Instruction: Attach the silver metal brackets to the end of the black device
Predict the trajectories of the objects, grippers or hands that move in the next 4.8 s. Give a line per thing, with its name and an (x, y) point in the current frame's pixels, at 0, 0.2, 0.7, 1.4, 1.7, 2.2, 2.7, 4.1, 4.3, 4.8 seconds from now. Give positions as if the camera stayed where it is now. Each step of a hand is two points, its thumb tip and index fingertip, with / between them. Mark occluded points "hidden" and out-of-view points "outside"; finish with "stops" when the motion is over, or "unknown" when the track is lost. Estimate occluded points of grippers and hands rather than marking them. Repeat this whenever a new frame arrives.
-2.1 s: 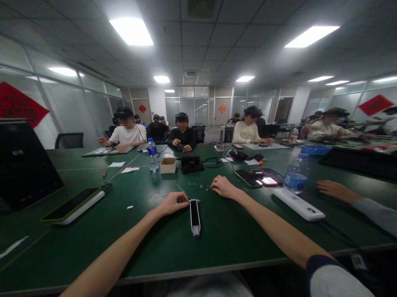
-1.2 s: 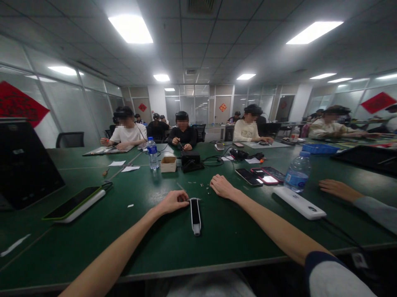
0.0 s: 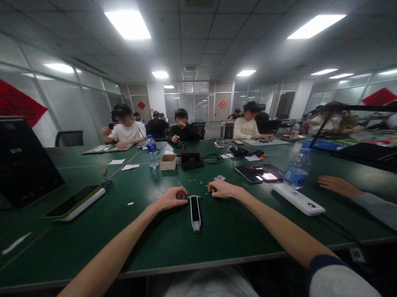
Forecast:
right hand: (214, 196)/(210, 194) (209, 195)/(208, 194) (208, 195)/(207, 195) (208, 199)/(205, 191) (207, 200)/(204, 195) (201, 197)/(198, 193) (199, 197)/(198, 192) stops

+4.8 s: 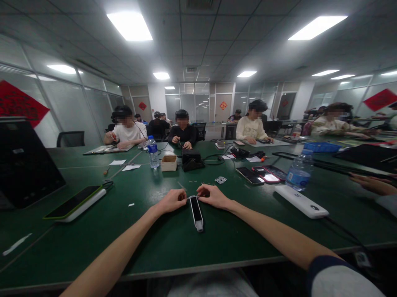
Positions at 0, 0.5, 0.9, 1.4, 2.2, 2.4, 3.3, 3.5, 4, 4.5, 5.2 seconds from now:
left hand: (187, 201)/(186, 202) (187, 201)/(186, 202) (187, 200)/(186, 202) (187, 201)/(186, 201) (187, 201)/(186, 201) (187, 201)/(186, 201) (192, 198)/(191, 195) (193, 198)/(193, 196) (192, 197)/(193, 195) (186, 199)/(187, 197) (185, 201)/(186, 199)
right hand: (199, 200)/(197, 193) (198, 199)/(196, 194) (198, 199)/(196, 194) (214, 183)/(211, 181) (210, 185)/(210, 185) (210, 185)/(210, 185) (196, 193)/(195, 197) (194, 193)/(194, 197) (194, 194)/(193, 197) (199, 194)/(199, 195) (202, 199)/(201, 198)

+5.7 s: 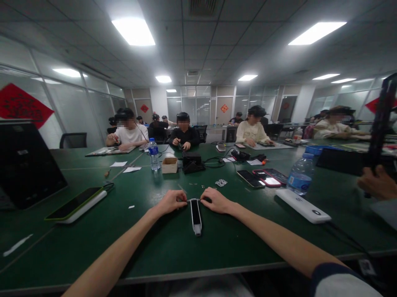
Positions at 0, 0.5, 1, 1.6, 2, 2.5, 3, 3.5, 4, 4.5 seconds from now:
right hand: (202, 201)/(201, 202) (201, 202)/(201, 202) (201, 202)/(200, 203) (201, 202)/(200, 202) (204, 201)/(202, 201) (228, 179)/(227, 179) (245, 176)/(249, 174) (261, 172)/(256, 177) stops

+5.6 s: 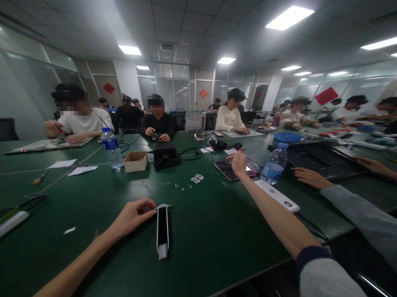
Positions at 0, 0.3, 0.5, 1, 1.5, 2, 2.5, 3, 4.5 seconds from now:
left hand: (157, 211)/(156, 210) (158, 209)/(156, 210) (159, 208)/(156, 210) (158, 209)/(157, 210) (157, 210)/(157, 210) (159, 207)/(158, 210) (156, 211)/(156, 211) (157, 212)/(156, 212) (154, 199)/(150, 201)
right hand: (237, 153)/(227, 158) (239, 138)/(228, 145) (238, 131)/(227, 142) (214, 126)/(214, 144) (209, 123)/(208, 143) (215, 113)/(210, 135) (178, 183)/(174, 183) (179, 187)/(178, 188) (153, 202)/(149, 200)

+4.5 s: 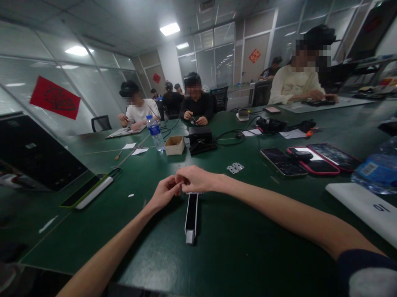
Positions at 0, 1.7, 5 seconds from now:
right hand: (183, 186)/(179, 184) (285, 155)/(288, 161) unknown

